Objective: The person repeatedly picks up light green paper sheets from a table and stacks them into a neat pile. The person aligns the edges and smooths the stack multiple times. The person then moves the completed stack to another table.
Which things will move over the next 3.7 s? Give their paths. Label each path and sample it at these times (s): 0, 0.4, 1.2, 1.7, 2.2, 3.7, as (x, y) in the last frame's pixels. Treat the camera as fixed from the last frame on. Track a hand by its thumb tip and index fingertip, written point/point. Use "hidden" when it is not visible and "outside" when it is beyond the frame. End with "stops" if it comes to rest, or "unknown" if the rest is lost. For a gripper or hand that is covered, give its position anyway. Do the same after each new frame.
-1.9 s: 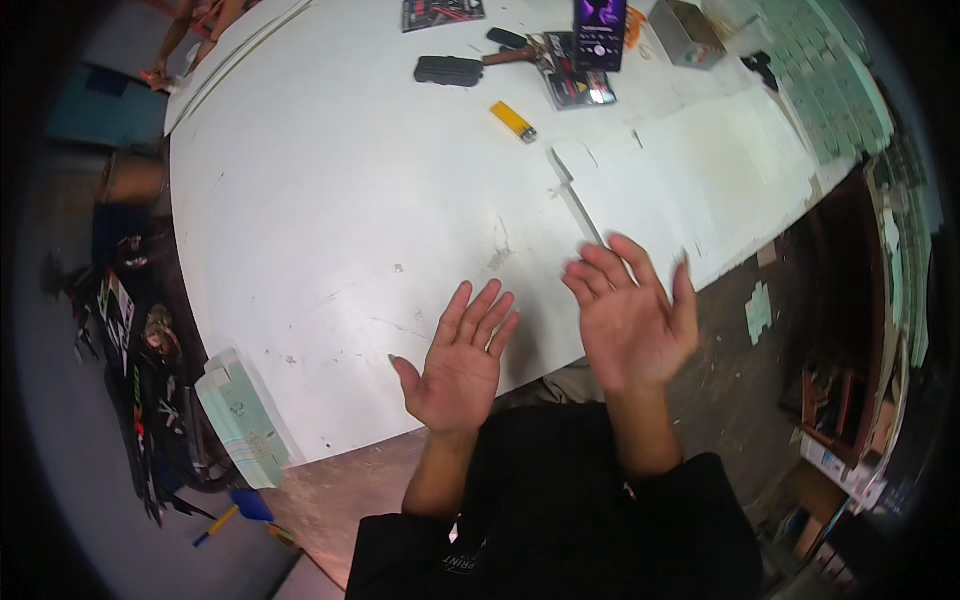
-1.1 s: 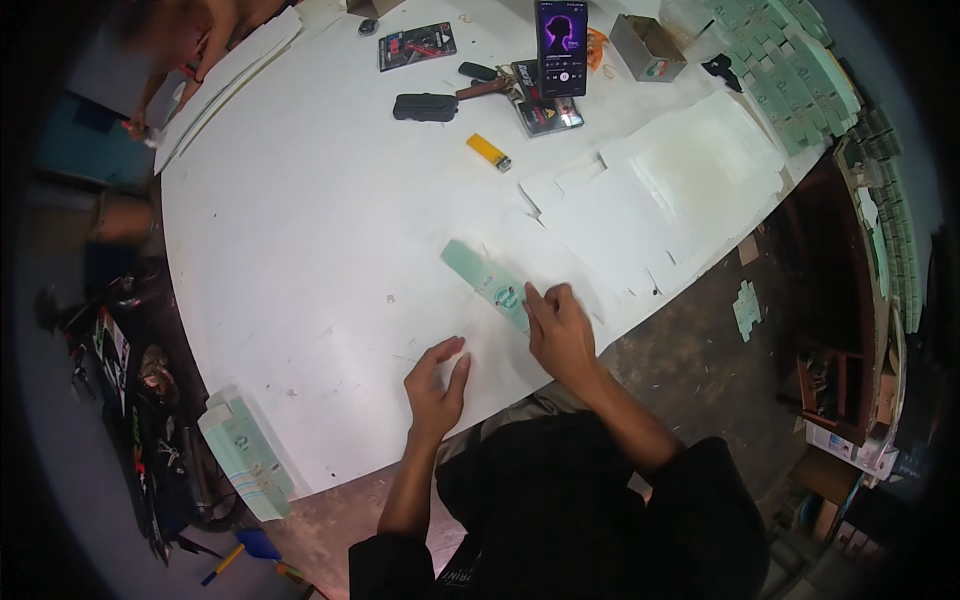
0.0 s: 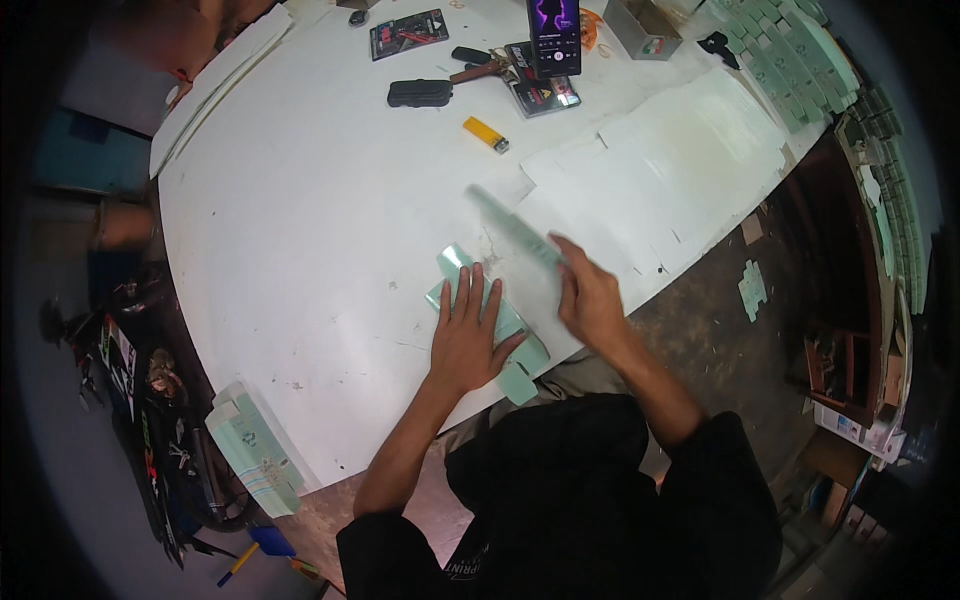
light green die-cut sheet: (552, 240) (501, 295) (477, 333) hidden hidden hidden
light green die-cut sheet: hidden (604, 209) (518, 286) (501, 318) hidden hidden
light green die-cut sheet: hidden hidden (598, 210) (564, 246) (514, 314) hidden
left hand: (519, 332)/(496, 278) (490, 346)/(484, 297) (498, 352)/(504, 304) (512, 359)/(518, 311) (527, 396)/(535, 311) (522, 333)/(525, 286)
right hand: (553, 277)/(557, 240) (516, 301)/(518, 281) (528, 292)/(532, 259) (554, 282)/(560, 248) (583, 251)/(598, 218) (563, 289)/(563, 264)

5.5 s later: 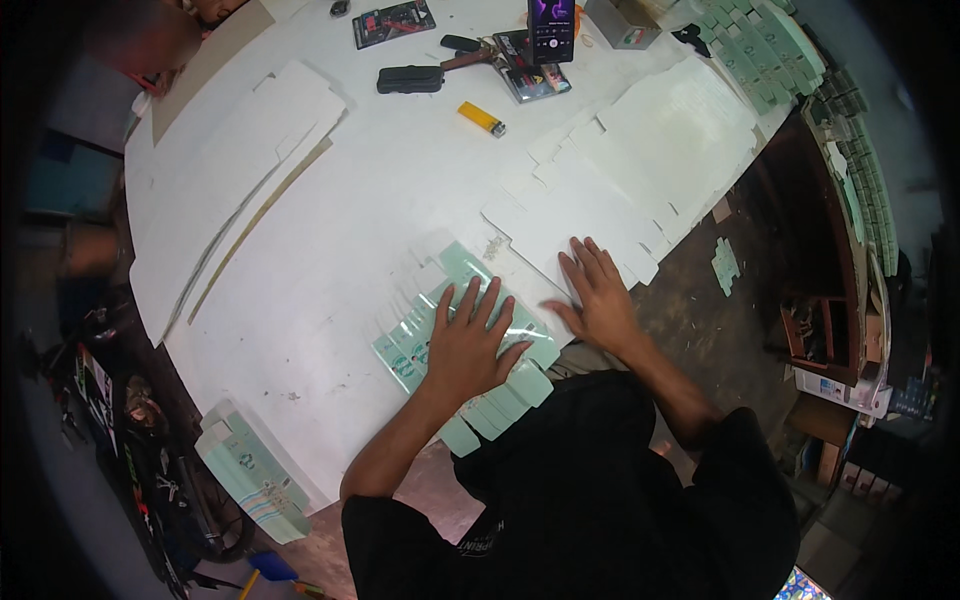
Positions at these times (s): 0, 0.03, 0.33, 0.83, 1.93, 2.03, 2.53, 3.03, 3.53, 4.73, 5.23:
light green die-cut sheet: (567, 240) (566, 243) (555, 242) (509, 298) hidden hidden hidden hidden hidden hidden hidden
light green die-cut sheet: hidden hidden hidden (575, 208) (558, 226) (551, 222) (513, 289) hidden hidden hidden hidden
light green die-cut sheet: hidden hidden hidden hidden hidden hidden (604, 173) (523, 286) (519, 303) hidden hidden
light green die-cut sheet: hidden hidden hidden hidden hidden hidden hidden (626, 162) (580, 221) (526, 288) hidden
light green die-cut sheet: hidden hidden hidden hidden hidden hidden hidden hidden hidden (631, 156) (563, 231)
left hand: (528, 347)/(517, 292) (525, 348)/(513, 295) (520, 336)/(517, 291) (528, 402)/(531, 289) (535, 324)/(549, 288) (536, 322)/(550, 284) (554, 341)/(547, 296) (529, 332)/(543, 278) (546, 328)/(537, 292) (543, 350)/(557, 286) (554, 335)/(547, 298)
right hand: (559, 292)/(557, 257) (561, 290)/(560, 256) (554, 265)/(552, 230) (564, 262)/(567, 228) (568, 257)/(568, 224) (565, 253)/(567, 219) (595, 233)/(605, 191) (539, 280)/(543, 255) (573, 248)/(575, 211) (551, 270)/(550, 251) (552, 274)/(562, 242)

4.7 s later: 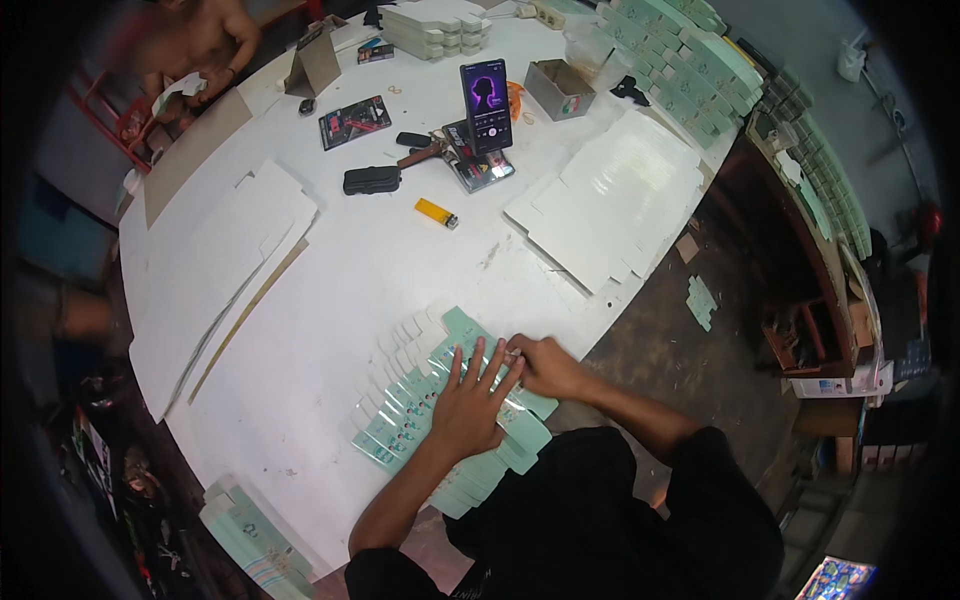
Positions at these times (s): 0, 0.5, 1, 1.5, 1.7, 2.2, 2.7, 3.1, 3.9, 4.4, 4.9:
light green die-cut sheet: (573, 228) (517, 311) (525, 305) (487, 370) hidden hidden hidden hidden hidden hidden hidden
light green die-cut sheet: hidden hidden (574, 226) (569, 229) (532, 295) (495, 366) hidden hidden hidden hidden hidden
light green die-cut sheet: hidden hidden hidden hidden hidden (571, 227) (514, 317) (510, 316) (488, 359) hidden hidden
light green die-cut sheet: hidden hidden hidden hidden hidden hidden hidden hidden (579, 223) (544, 267) (494, 369)
left hand: (515, 421)/(519, 362) (522, 407)/(512, 374) (507, 394)/(506, 359) (534, 433)/(520, 372) (521, 402)/(508, 374) (531, 430)/(517, 364) (510, 396)/(503, 345) (508, 400)/(491, 347) (502, 415)/(508, 355) (502, 391)/(505, 352) (523, 406)/(519, 356)
right hand: (513, 348)/(511, 330) (513, 351)/(519, 321) (518, 336)/(522, 302) (574, 272)/(567, 247) (549, 314)/(538, 288) (563, 284)/(558, 258) (507, 347)/(500, 317) (515, 354)/(516, 323) (526, 335)/(515, 310) (544, 300)/(539, 275) (558, 290)/(554, 256)

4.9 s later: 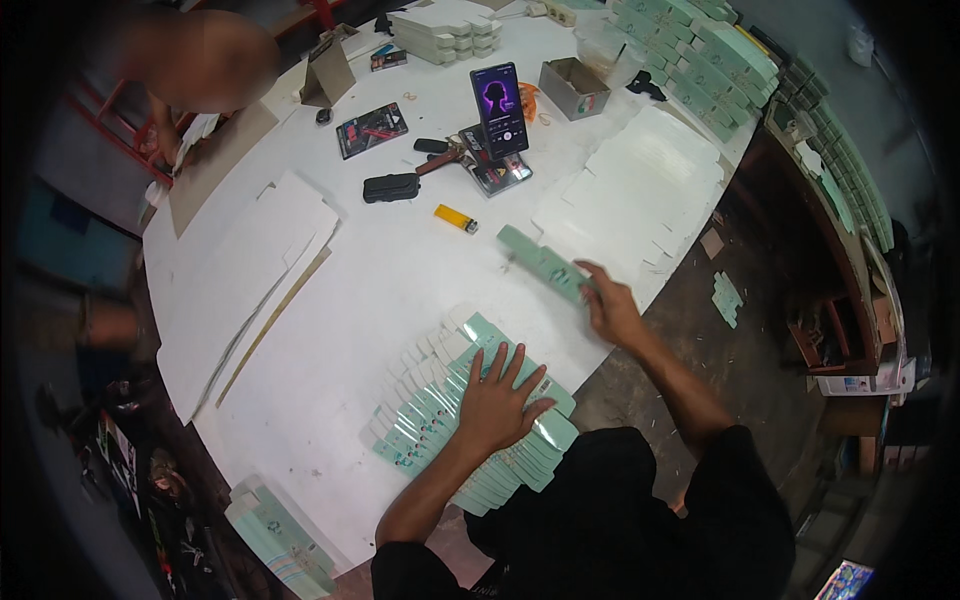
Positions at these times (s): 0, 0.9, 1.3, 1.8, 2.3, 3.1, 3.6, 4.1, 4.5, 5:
light green die-cut sheet: (570, 262) (564, 278) (533, 348) (524, 367) hidden hidden hidden hidden hidden hidden
light green die-cut sheet: hidden (607, 215) (607, 215) (607, 215) (555, 282) (536, 369) (519, 370) hidden hidden hidden
light green die-cut sheet: hidden hidden hidden hidden hidden (616, 214) (567, 275) (528, 359) hidden hidden
light green die-cut sheet: hidden hidden hidden hidden hidden hidden (616, 208) (610, 221) (537, 343) (522, 368)
light green die-cut sheet: hidden hidden hidden hidden hidden hidden hidden hidden (621, 212) (563, 265)
left hand: (545, 408)/(541, 359) (532, 396)/(536, 361) (516, 405)/(542, 357) (540, 423)/(528, 355) (534, 399)/(537, 350) (534, 396)/(544, 350) (541, 398)/(542, 355) (556, 421)/(540, 345) (535, 387)/(543, 345) (544, 388)/(542, 347)
right hand: (580, 293)/(575, 259) (567, 299)/(562, 276) (556, 311)/(560, 314) (588, 277)/(591, 257) (562, 317)/(558, 295) (546, 343)/(534, 329) (565, 297)/(565, 270) (607, 246)/(607, 217) (552, 336)/(547, 319) (571, 289)/(575, 258)

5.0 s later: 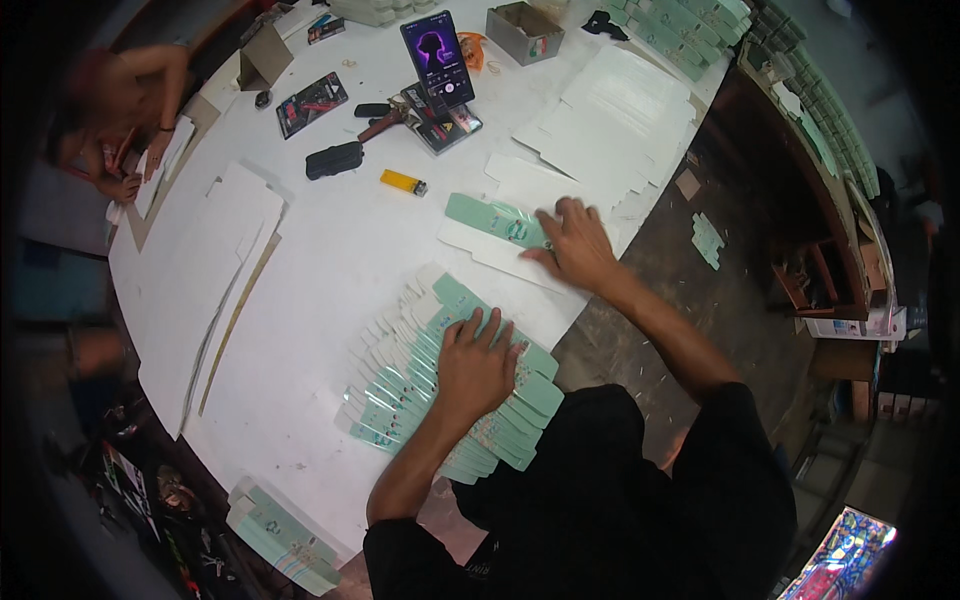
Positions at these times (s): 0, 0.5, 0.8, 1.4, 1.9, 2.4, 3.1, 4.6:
light green die-cut sheet: (528, 217) (522, 238) (503, 322) hidden hidden hidden hidden hidden
light green die-cut sheet: hidden hidden (531, 245) (502, 272) (485, 319) hidden hidden hidden
light green die-cut sheet: hidden hidden hidden (583, 153) (537, 211) (496, 313) hidden hidden
light green die-cut sheet: hidden hidden hidden hidden hidden (588, 148) (502, 324) hidden
light green die-cut sheet: hidden hidden hidden hidden hidden hidden (593, 147) (505, 320)
left hand: (518, 351)/(511, 307) (511, 345)/(501, 298) (516, 374)/(512, 308) (514, 359)/(515, 307) (529, 363)/(513, 311) (531, 374)/(510, 304) (514, 361)/(513, 303) (531, 357)/(507, 302)
right hand: (539, 242)/(541, 209) (521, 270)/(529, 234) (521, 295)/(524, 273) (519, 284)/(516, 266) (560, 230)/(550, 199) (546, 235)/(552, 217) (514, 310)/(511, 291) (516, 315)/(502, 289)

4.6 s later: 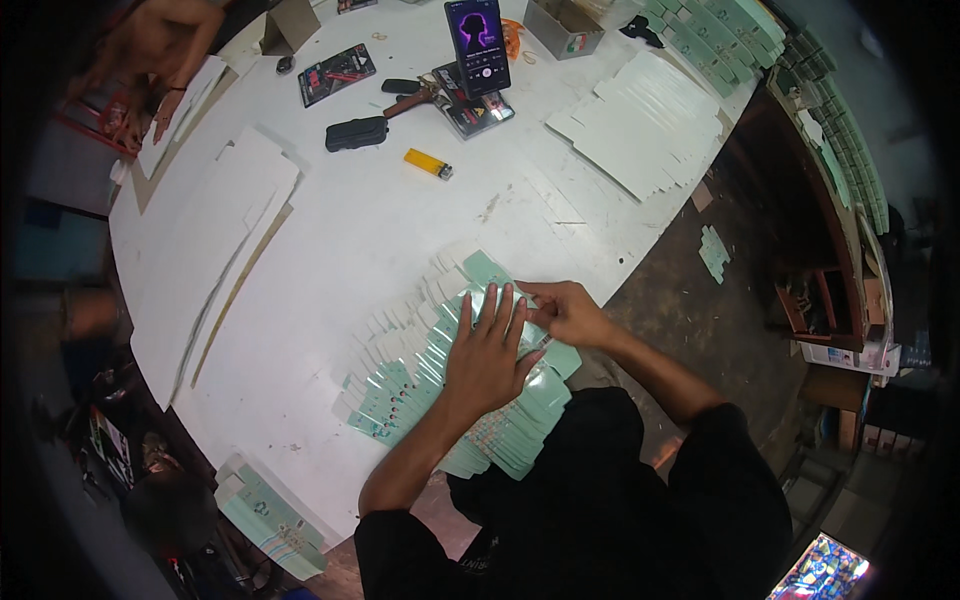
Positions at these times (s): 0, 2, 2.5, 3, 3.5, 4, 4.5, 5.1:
light green die-cut sheet: hidden (633, 142) (596, 182) (574, 199) (524, 294) hidden hidden hidden
light green die-cut sheet: hidden hidden hidden (631, 135) (612, 153) (529, 293) (522, 297) hidden
light green die-cut sheet: hidden hidden hidden hidden hidden (640, 130) (595, 194) (525, 295)
light green die-cut sheet: hidden hidden hidden hidden hidden hidden (646, 128) (611, 167)
left hand: (541, 355)/(522, 297) (551, 367)/(543, 294) (535, 327)/(533, 299) (533, 324)/(536, 286) (553, 362)/(538, 289) (518, 339)/(542, 281) (538, 333)/(544, 296) (556, 342)/(545, 292)
right hand: (529, 311)/(517, 283) (589, 223)/(581, 202) (579, 213)/(592, 191) (574, 223)/(573, 198) (616, 191)/(611, 170) (550, 265)/(545, 260) (581, 208)/(582, 180) (602, 194)/(605, 171)

